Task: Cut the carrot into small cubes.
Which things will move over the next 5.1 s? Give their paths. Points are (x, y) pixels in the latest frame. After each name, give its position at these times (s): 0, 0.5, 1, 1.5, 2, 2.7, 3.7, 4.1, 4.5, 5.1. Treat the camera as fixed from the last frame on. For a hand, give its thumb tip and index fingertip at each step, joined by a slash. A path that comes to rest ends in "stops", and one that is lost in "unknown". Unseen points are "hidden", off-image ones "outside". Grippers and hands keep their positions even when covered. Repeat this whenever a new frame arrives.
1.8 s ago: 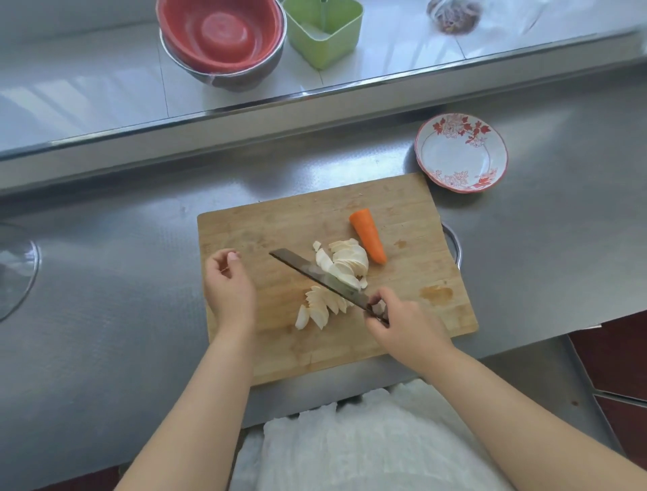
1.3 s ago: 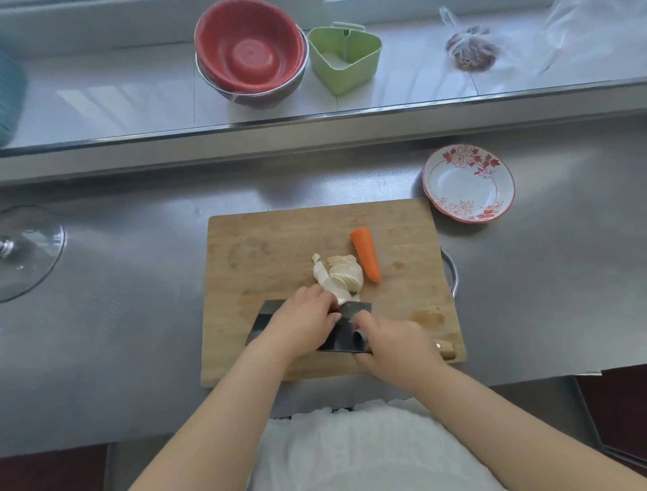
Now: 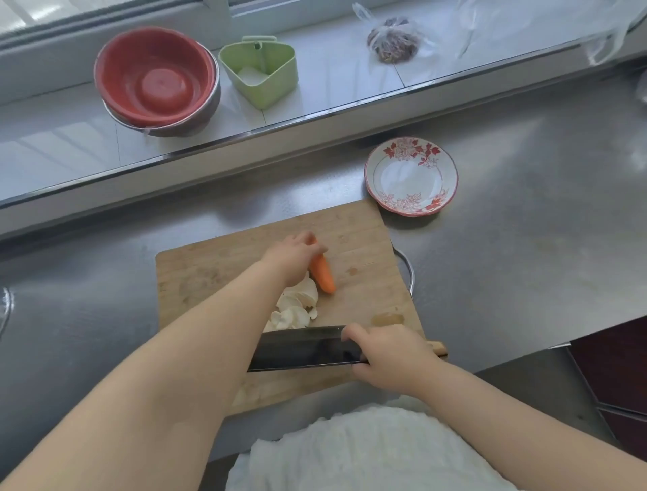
kitchen cleaver: (313, 347) (302, 362) (268, 334) (282, 305) (267, 317) (265, 320) (270, 315) (259, 315) (266, 315) (237, 320)
pile of white radish slices: (294, 307) (294, 307) (284, 304) (300, 291) stops
carrot: (319, 268) (300, 246) (191, 235) (248, 327) (249, 337) (261, 329) (260, 326) (253, 323) stops
left hand: (294, 261)/(327, 243) (299, 249)/(292, 240) (196, 246)/(185, 240) (245, 332)/(238, 319) (236, 345)/(234, 309) (252, 318)/(234, 315) (280, 346)/(237, 297) (239, 311)/(248, 310) (242, 319)/(245, 320) (248, 318)/(256, 311)
right hand: (352, 354)/(342, 329) (346, 359)/(339, 343) (302, 347)/(303, 351) (301, 333)/(306, 341) (290, 347)/(294, 353) (287, 350)/(287, 344) (292, 348)/(288, 351) (288, 344)/(277, 328) (299, 357)/(294, 349) (280, 359)/(270, 332)

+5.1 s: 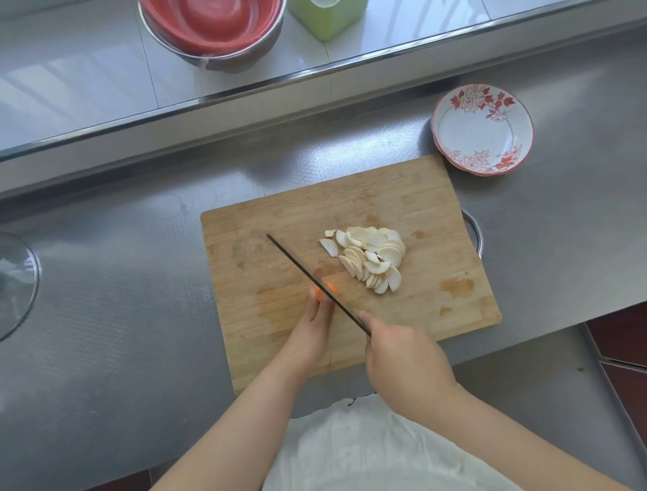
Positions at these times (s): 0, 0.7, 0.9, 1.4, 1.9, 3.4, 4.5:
kitchen cleaver: (321, 288) (320, 287) (319, 285) (316, 281) (312, 277) (308, 267) (319, 278)
left hand: (333, 285)/(326, 277) (334, 287)/(324, 283) (333, 286)/(323, 282) (330, 287)/(322, 281) (328, 287)/(326, 281) (326, 289)/(313, 281) (330, 286)/(314, 267)
right hand: (378, 328)/(358, 300) (384, 332)/(363, 311) (379, 329)/(361, 307) (369, 325)/(355, 309) (361, 321)/(349, 302) (350, 311)/(349, 311) (331, 280)/(324, 269)

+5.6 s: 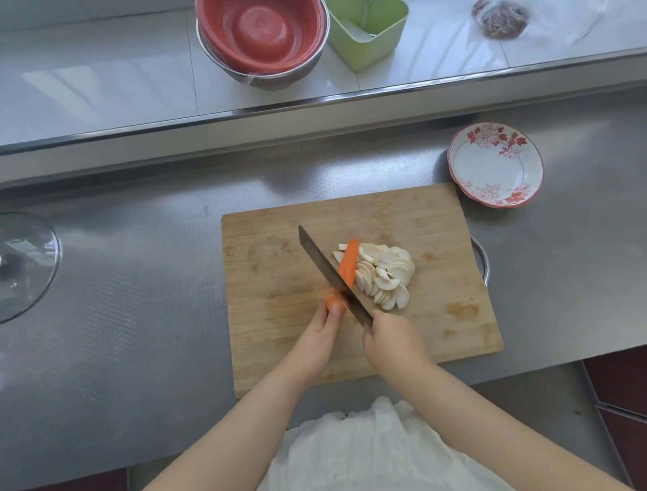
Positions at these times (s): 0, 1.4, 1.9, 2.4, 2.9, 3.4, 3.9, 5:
kitchen cleaver: (337, 279) (329, 294) (325, 290) (322, 290) (322, 287) (322, 285) (320, 284) (340, 284)
left hand: (342, 297)/(332, 292) (338, 305)/(346, 302) (339, 302)/(338, 299) (337, 303)/(334, 301) (335, 303)/(333, 298) (335, 299)/(328, 292) (334, 304)/(325, 295) (345, 304)/(350, 293)
right hand: (368, 322)/(367, 328) (384, 351)/(368, 334) (377, 343)/(366, 329) (371, 342)/(363, 335) (366, 339)/(360, 331) (363, 333)/(354, 323) (362, 331)/(355, 325) (359, 302)/(352, 321)

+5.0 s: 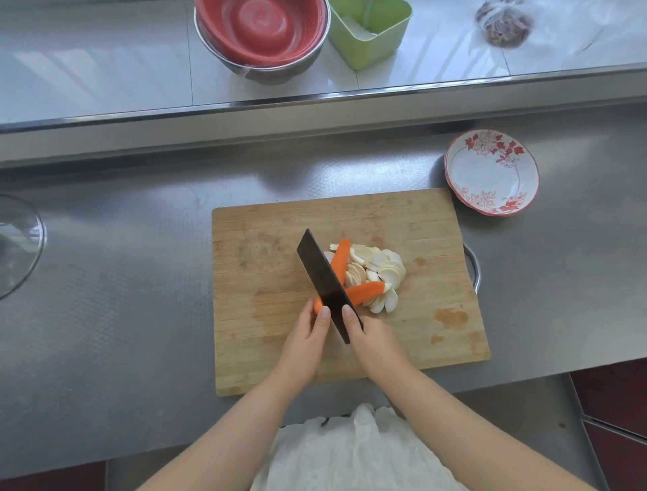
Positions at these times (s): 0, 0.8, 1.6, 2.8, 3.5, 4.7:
kitchen cleaver: (329, 284) (334, 294) (326, 295) (322, 298) (321, 287) (316, 283)
carrot: (318, 306) (329, 318) (323, 306) (317, 308) (318, 305) (313, 304)
left hand: (331, 305)/(337, 294) (330, 312)/(325, 293) (324, 297)/(327, 299) (322, 310)/(314, 299) (319, 301)/(329, 303) (317, 308)/(316, 301)
right hand: (346, 303)/(339, 323) (348, 329)/(351, 339) (357, 339)/(352, 337) (352, 353)/(344, 366) (342, 343)/(335, 341) (333, 336)/(330, 335)

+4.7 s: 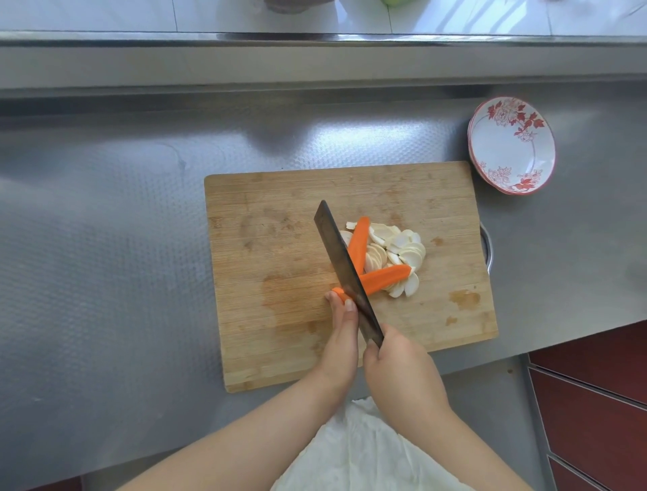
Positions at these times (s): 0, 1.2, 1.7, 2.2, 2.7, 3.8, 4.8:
kitchen cleaver: (347, 272) (338, 264) (338, 264) (337, 264) (346, 264) (409, 267) (420, 271)
carrot: (339, 294) (340, 292) (340, 292) (342, 295) (329, 308) (316, 271) (306, 270)
lengthwise carrot slice: (383, 278) (383, 278) (383, 278) (383, 278) (383, 278) (383, 278) (337, 296)
lengthwise carrot slice: hidden hidden (382, 286) (382, 286) (382, 286) (382, 286) (346, 315)
left hand: (353, 302)/(335, 287) (350, 296)/(337, 287) (351, 287)/(338, 287) (351, 297)/(333, 286) (306, 308)/(316, 289) (342, 280)/(317, 258) (342, 301)/(324, 262)
right hand: (372, 333)/(364, 330) (359, 320)/(359, 328) (354, 315)/(357, 322) (347, 309)/(350, 318) (364, 319)/(357, 318) (425, 313)/(418, 323) (438, 314)/(433, 323)

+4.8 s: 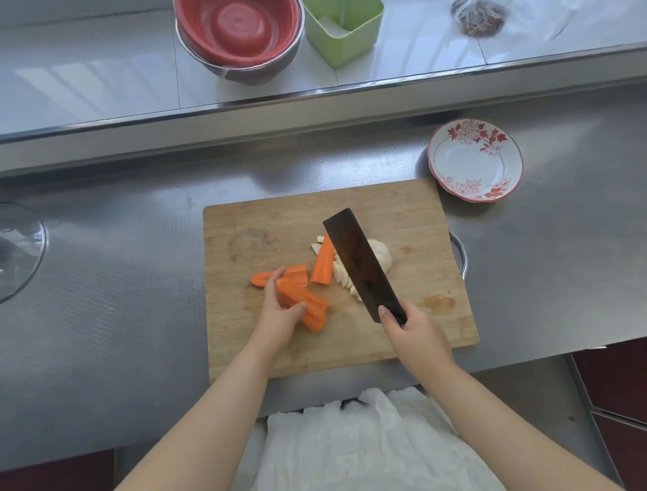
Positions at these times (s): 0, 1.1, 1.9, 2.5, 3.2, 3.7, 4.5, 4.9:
kitchen cleaver: (364, 267) (345, 277) (351, 289) (347, 295) (301, 306) (296, 304) (290, 297) (283, 297)
lengthwise carrot slice: (302, 298) (294, 304) (304, 305) (304, 317) (292, 313) stops
lengthwise carrot slice: (303, 310) (294, 333) (305, 308) (305, 319) (293, 312) stops
left hand: (305, 301)/(289, 268) (299, 350)/(297, 322) (307, 313)/(308, 297) (312, 325)/(308, 304) (308, 317)/(305, 317) (305, 317)/(303, 314) stops
right hand: (382, 305)/(380, 315) (366, 314)/(368, 323) (373, 326)/(373, 332) (373, 331)/(379, 340) (349, 313)/(343, 310) (353, 309)/(348, 312) (367, 304)/(360, 311) (358, 303)/(353, 310)

